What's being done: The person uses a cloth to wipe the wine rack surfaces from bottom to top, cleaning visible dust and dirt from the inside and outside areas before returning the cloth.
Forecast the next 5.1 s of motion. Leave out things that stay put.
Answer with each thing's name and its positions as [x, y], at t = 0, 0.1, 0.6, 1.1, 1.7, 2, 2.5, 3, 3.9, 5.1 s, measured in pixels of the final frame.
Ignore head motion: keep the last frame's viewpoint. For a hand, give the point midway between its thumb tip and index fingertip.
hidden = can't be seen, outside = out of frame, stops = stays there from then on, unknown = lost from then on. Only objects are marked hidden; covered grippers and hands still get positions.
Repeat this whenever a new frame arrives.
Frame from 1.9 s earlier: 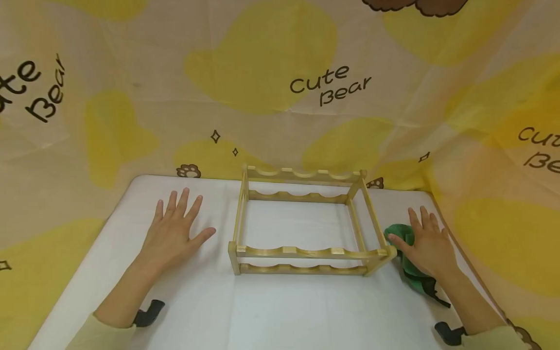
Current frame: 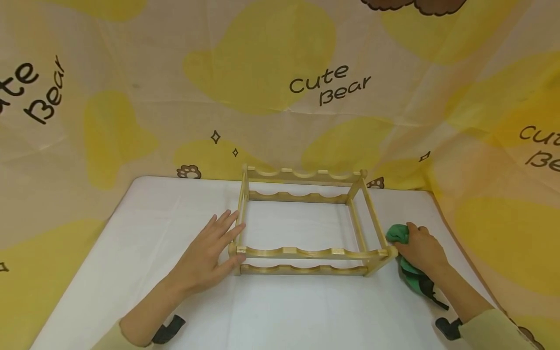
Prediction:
green cloth with black trim: [409, 262] [409, 262] [411, 258] [421, 253] [427, 249] [426, 248] [420, 255] [411, 268] [380, 290] [354, 290]
right hand: [402, 236] [402, 236] [403, 232] [415, 225] [423, 226] [422, 228] [414, 240] [406, 256] [371, 286] [344, 290]

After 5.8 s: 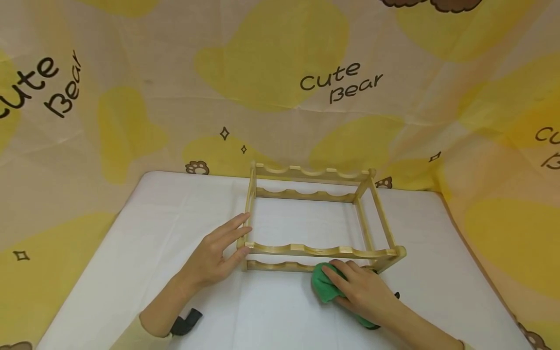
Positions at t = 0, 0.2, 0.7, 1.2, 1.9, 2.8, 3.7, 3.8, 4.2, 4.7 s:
green cloth with black trim: [337, 286] [330, 284] [314, 284] [296, 284] [277, 283] [307, 287] [358, 291] [364, 292] [384, 291] [390, 290]
right hand: [326, 285] [318, 283] [299, 283] [278, 280] [257, 278] [288, 286] [339, 292] [345, 291] [366, 292] [374, 290]

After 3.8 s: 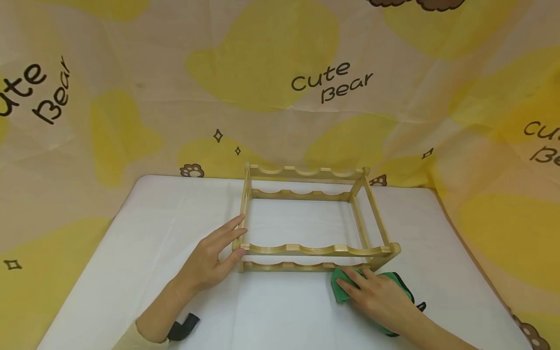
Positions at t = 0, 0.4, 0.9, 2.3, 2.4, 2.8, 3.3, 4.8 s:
green cloth with black trim: [360, 290] [380, 289] [386, 287] [405, 272] [402, 273] [385, 269] [358, 269] [282, 261]
right hand: [341, 290] [361, 290] [369, 288] [391, 278] [388, 278] [371, 277] [345, 278] [260, 265]

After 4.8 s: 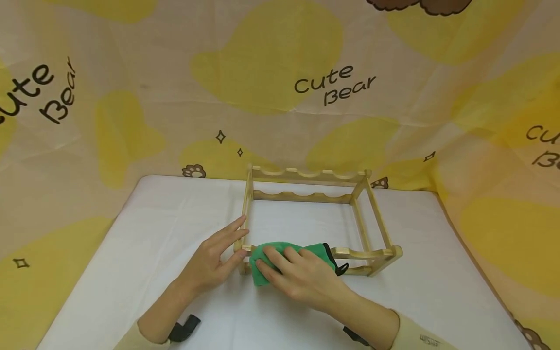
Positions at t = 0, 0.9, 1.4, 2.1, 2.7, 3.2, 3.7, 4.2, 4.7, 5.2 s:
green cloth with black trim: [283, 262] [306, 264] [341, 266] [377, 273] [403, 267] [400, 221] [359, 180] [317, 176] [290, 192] [281, 207]
left hand: [244, 242] [245, 244] [244, 246] [242, 247] [242, 249] [241, 249] [239, 255] stops
right hand: [261, 266] [286, 268] [321, 272] [359, 275] [387, 268] [386, 223] [342, 182] [301, 177] [272, 196] [263, 213]

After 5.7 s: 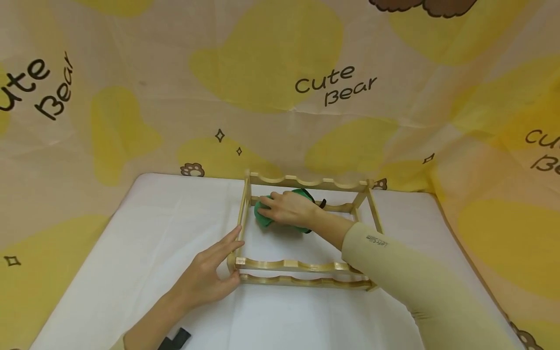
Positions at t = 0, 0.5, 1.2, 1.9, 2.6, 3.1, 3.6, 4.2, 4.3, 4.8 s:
green cloth with black trim: [280, 209] [284, 209] [303, 209] [297, 209] [279, 208] [279, 210] [281, 193] [288, 189] [293, 189] [306, 189]
right hand: [262, 214] [266, 214] [288, 213] [282, 212] [264, 211] [261, 212] [262, 199] [270, 193] [274, 192] [290, 192]

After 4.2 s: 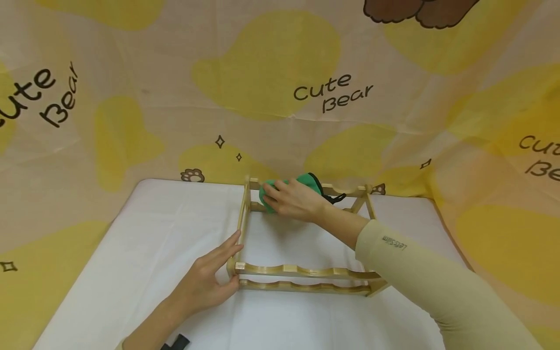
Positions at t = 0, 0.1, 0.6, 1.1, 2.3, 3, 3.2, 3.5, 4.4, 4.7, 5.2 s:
green cloth with black trim: [287, 193] [292, 193] [305, 194] [331, 195] [332, 195] [295, 195] [286, 193] [284, 193] [313, 195] [330, 194] [347, 197]
right hand: [269, 197] [273, 197] [288, 197] [315, 197] [316, 196] [277, 197] [269, 195] [267, 193] [297, 196] [312, 194] [331, 200]

